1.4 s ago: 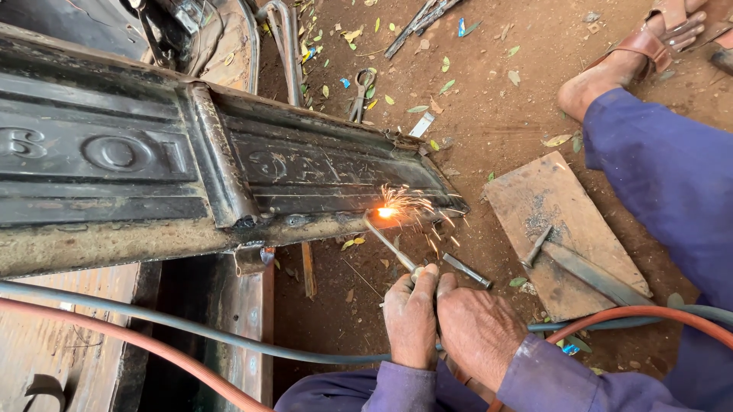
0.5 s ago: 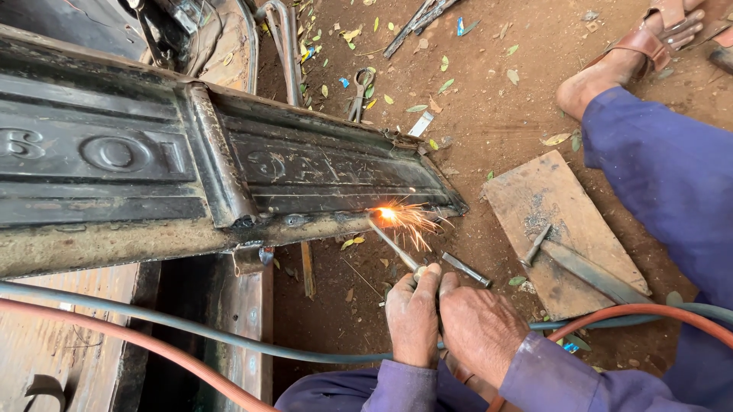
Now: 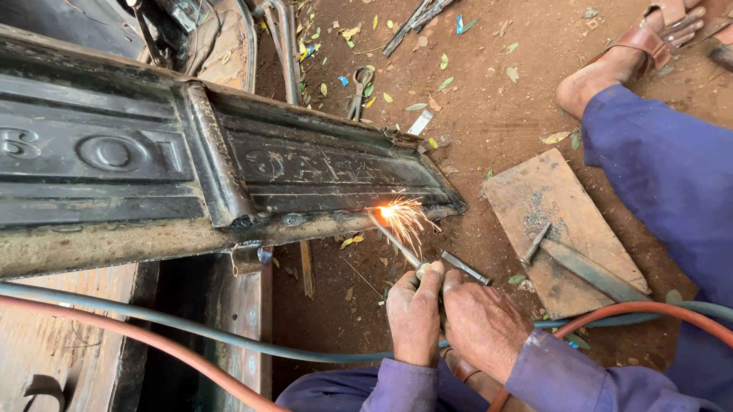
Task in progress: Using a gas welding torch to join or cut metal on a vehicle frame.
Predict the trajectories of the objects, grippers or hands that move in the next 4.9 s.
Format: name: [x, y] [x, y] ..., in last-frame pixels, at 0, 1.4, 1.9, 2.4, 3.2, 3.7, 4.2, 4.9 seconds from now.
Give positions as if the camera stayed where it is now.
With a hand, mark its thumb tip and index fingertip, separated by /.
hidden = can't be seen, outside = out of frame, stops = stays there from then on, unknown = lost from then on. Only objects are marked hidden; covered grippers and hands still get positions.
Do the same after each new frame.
gas welding torch: [417, 264] [419, 262] [428, 262] [431, 259] [431, 259] [431, 258] [432, 259] [434, 264]
left hand: [434, 265]/[445, 279] [433, 263]/[444, 276] [439, 260]/[451, 276] [442, 259]/[454, 270] [441, 263]/[452, 266] [440, 261]/[452, 267] [441, 260]/[453, 268] [440, 260]/[432, 247]

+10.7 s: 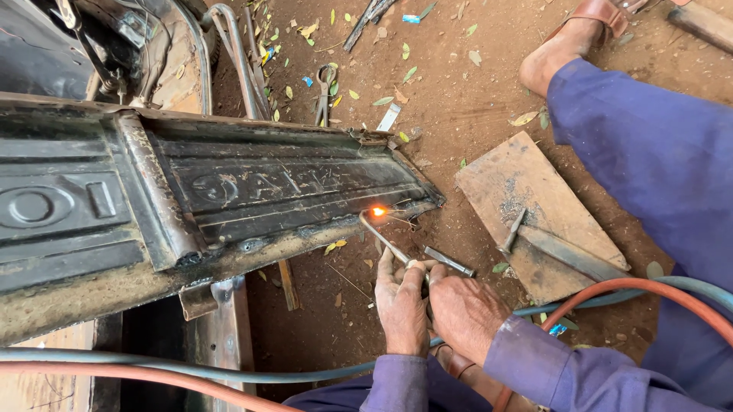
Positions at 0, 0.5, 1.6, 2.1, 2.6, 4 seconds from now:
gas welding torch: [410, 264] [411, 265] [415, 263] [421, 260] stops
right hand: [436, 305]/[445, 285] [438, 306]/[446, 286] [440, 302]/[446, 282] [447, 296]/[452, 279] [447, 291]/[451, 275] [442, 290]/[449, 275]

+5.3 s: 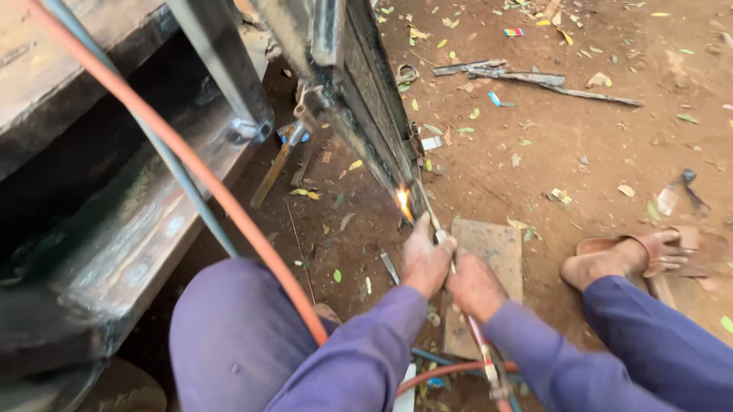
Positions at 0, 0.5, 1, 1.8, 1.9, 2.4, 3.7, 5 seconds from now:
left hand: [450, 240]/[428, 214] [441, 252]/[424, 223] [443, 249]/[422, 219] [444, 251]/[418, 219] [445, 251]/[419, 220] [445, 252]/[420, 221] stops

